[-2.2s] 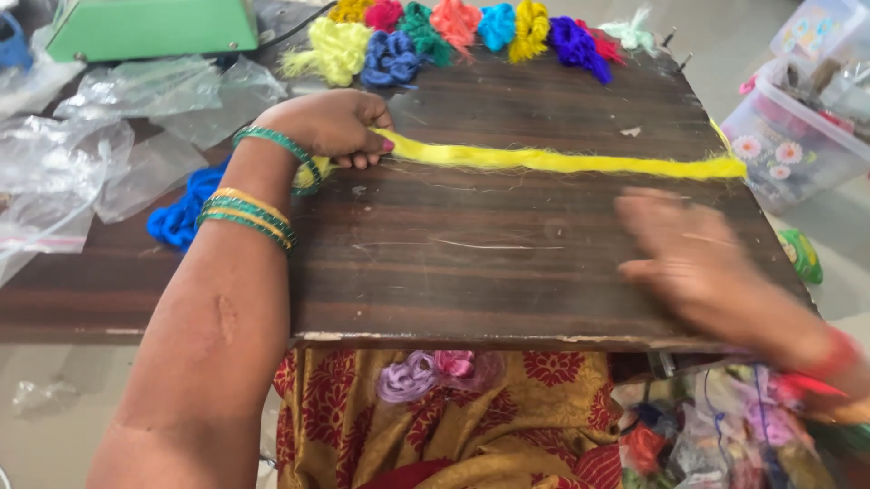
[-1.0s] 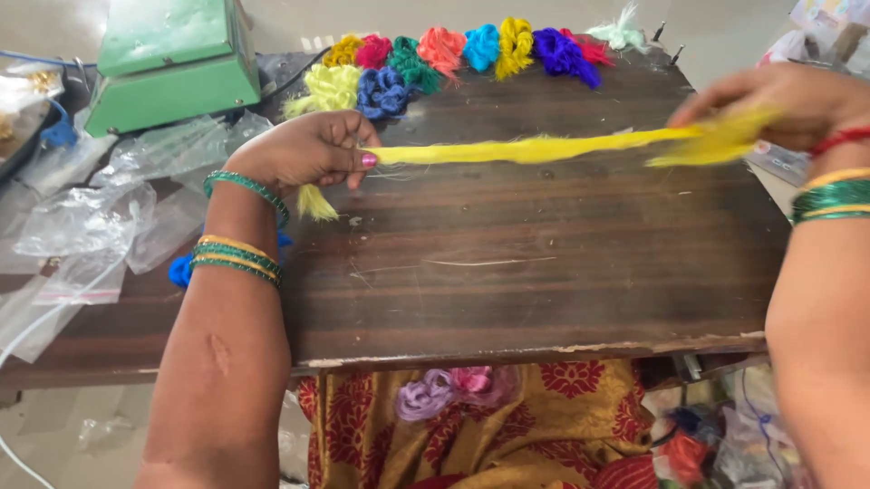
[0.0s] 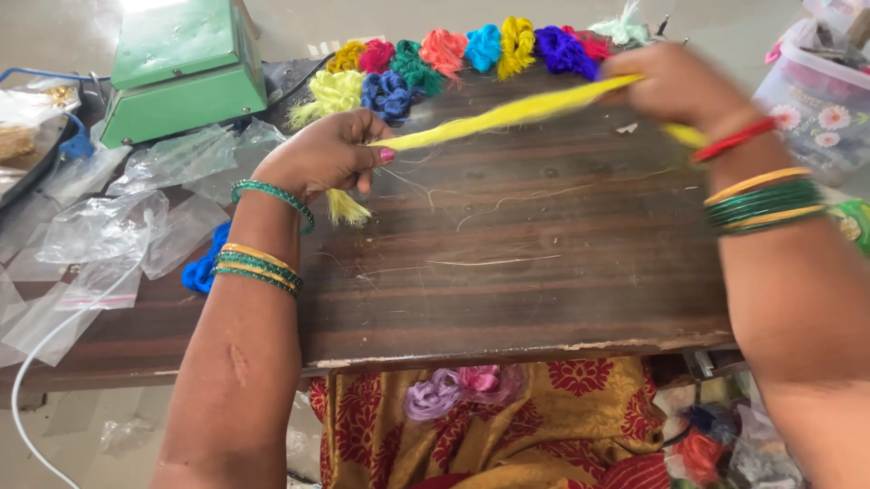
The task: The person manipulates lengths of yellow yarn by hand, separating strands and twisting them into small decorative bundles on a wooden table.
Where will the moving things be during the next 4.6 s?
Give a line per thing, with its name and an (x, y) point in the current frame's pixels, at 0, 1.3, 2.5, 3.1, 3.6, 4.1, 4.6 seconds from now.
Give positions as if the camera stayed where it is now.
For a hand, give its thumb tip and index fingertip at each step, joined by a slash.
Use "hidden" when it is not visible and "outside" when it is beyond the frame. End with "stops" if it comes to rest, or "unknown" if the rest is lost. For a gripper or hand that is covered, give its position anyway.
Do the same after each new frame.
long yellow yarn bundle: (523, 109) (553, 158) (542, 170) (498, 168) (551, 166) (568, 168) (537, 191)
left hand: (392, 155)/(393, 146) (394, 175)/(390, 172) (399, 169)/(397, 163) (413, 176)/(414, 169) (387, 172)/(387, 166) (415, 176)/(416, 169) (384, 171)/(384, 166)
right hand: (637, 95)/(610, 92) (729, 125)/(731, 96) (751, 99)/(752, 83) (500, 170)/(486, 170) (752, 104)/(745, 91) (450, 190)/(423, 134) (697, 112)/(677, 101)

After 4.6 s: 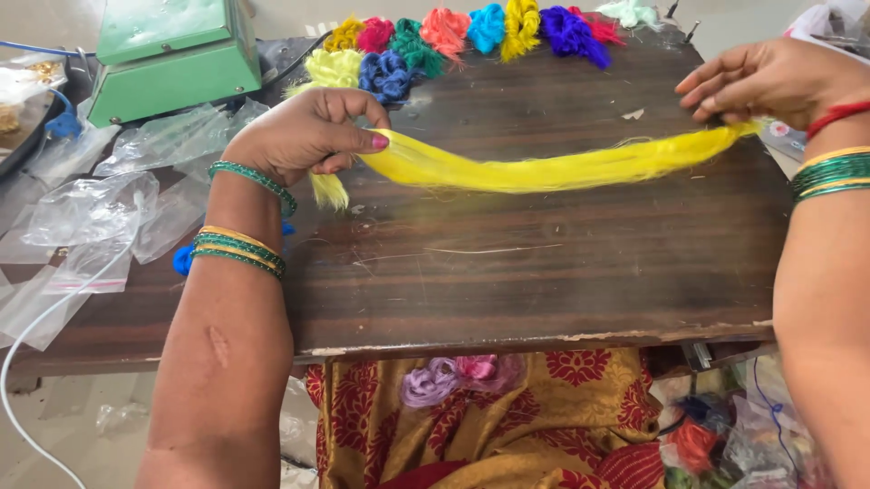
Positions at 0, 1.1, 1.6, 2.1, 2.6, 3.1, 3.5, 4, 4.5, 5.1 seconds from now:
long yellow yarn bundle: (541, 174) (542, 153) (528, 153) (495, 136) (510, 214) (529, 204) (529, 209) (538, 245) (494, 183) (538, 246)
left hand: (385, 149)/(385, 144) (360, 149)/(368, 141) (384, 140)/(399, 109) (322, 173)/(343, 144) (307, 255)/(312, 239) (284, 250)/(278, 244) (293, 259)/(292, 253) (306, 267)/(306, 248) (293, 262)/(286, 253) (299, 271)/(294, 259)
right hand: (708, 95)/(687, 83) (741, 94)/(741, 94) (620, 38)/(612, 7) (637, 119)/(611, 130) (688, 140)/(664, 91) (384, 219)/(360, 209) (806, 167)/(775, 158) (441, 197)/(416, 142) (572, 163)/(566, 162) (661, 146)/(643, 98)

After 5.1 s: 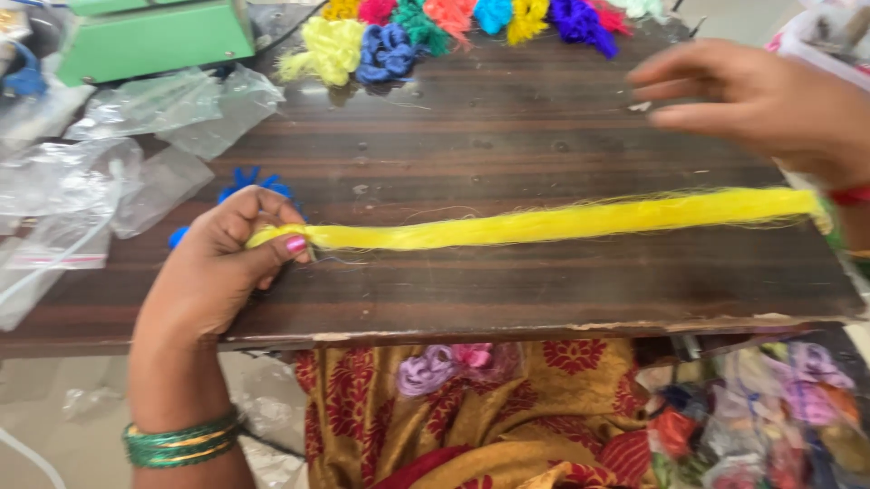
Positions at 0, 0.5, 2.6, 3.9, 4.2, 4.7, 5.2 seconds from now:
long yellow yarn bundle: (551, 224) (492, 224) (516, 228) (523, 242) (441, 248) (504, 207) (529, 232)
left hand: (301, 243)/(296, 230) (294, 235)/(288, 220) (288, 243)/(283, 232) (278, 243)/(271, 231) (275, 236)/(266, 225) (267, 244)/(261, 232) (278, 248)/(273, 234)
right hand: (670, 130)/(654, 81) (373, 201)/(373, 185) (615, 139)/(609, 103) (630, 148)/(613, 109) (285, 241)/(236, 206) unknown

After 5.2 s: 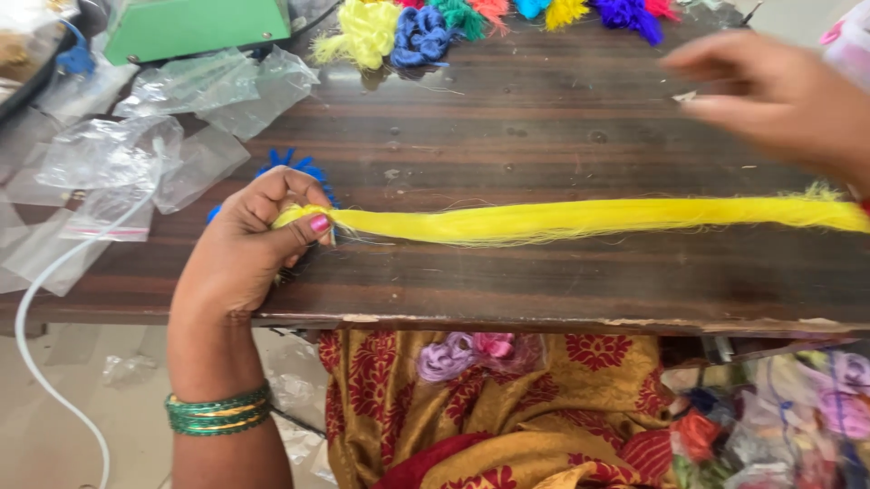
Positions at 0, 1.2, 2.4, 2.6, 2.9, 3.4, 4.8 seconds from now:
long yellow yarn bundle: (585, 216) (574, 246) (555, 228) (563, 224) (541, 227) (548, 157) (561, 192)
left hand: (328, 223)/(324, 209) (320, 230)/(317, 215) (309, 233)/(305, 222) (314, 232)/(312, 221) (318, 233)/(317, 217) (310, 228)/(308, 211) (314, 249)/(315, 234)
right hand: (698, 118)/(674, 79) outside unknown

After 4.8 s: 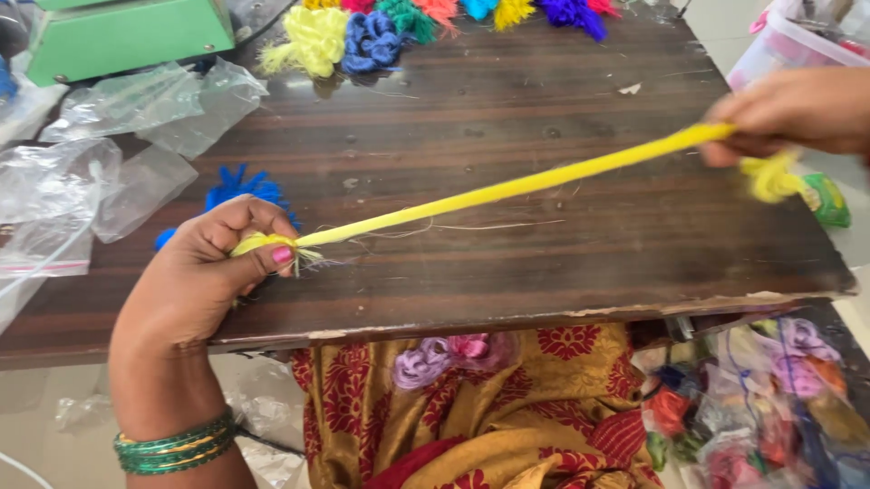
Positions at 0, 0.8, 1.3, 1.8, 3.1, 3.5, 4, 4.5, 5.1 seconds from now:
long yellow yarn bundle: (530, 182) (491, 236) (527, 187) (548, 217) (534, 207) (506, 211) (529, 194) (540, 223) (512, 213)
left hand: (287, 256)/(287, 242) (298, 244)/(293, 231) (286, 250)/(284, 238) (288, 249)/(287, 233) (283, 245)/(281, 230) (285, 237)/(283, 220) (286, 243)/(286, 230) (289, 246)/(287, 231) (281, 243)/(278, 229)
right hand: (728, 138)/(727, 159) (326, 212)/(291, 168) (720, 155)/(677, 145) (764, 107)/(740, 81) (768, 102)/(766, 83) (316, 261)/(290, 187) (739, 147)/(726, 129) (785, 112)/(759, 85) (460, 194)/(421, 182)

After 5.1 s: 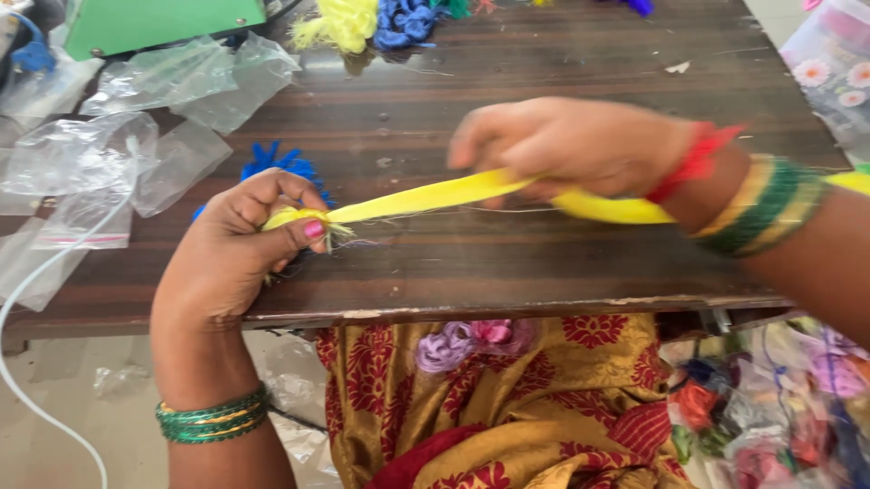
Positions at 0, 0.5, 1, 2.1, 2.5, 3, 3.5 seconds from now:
long yellow yarn bundle: (564, 200) (580, 238) (565, 235) (582, 245) (538, 259) (577, 197) (586, 236)
left hand: (321, 226)/(317, 211) (313, 239)/(315, 222) (326, 232)/(326, 219) (313, 244)/(315, 227) (324, 240)/(323, 223) (312, 242)/(314, 226) (313, 244)/(315, 228)
right hand: (508, 178)/(464, 165) outside (443, 176)/(406, 127) outside/(868, 120) (367, 240)/(321, 196) (830, 173)/(817, 167) (733, 123)/(722, 46)

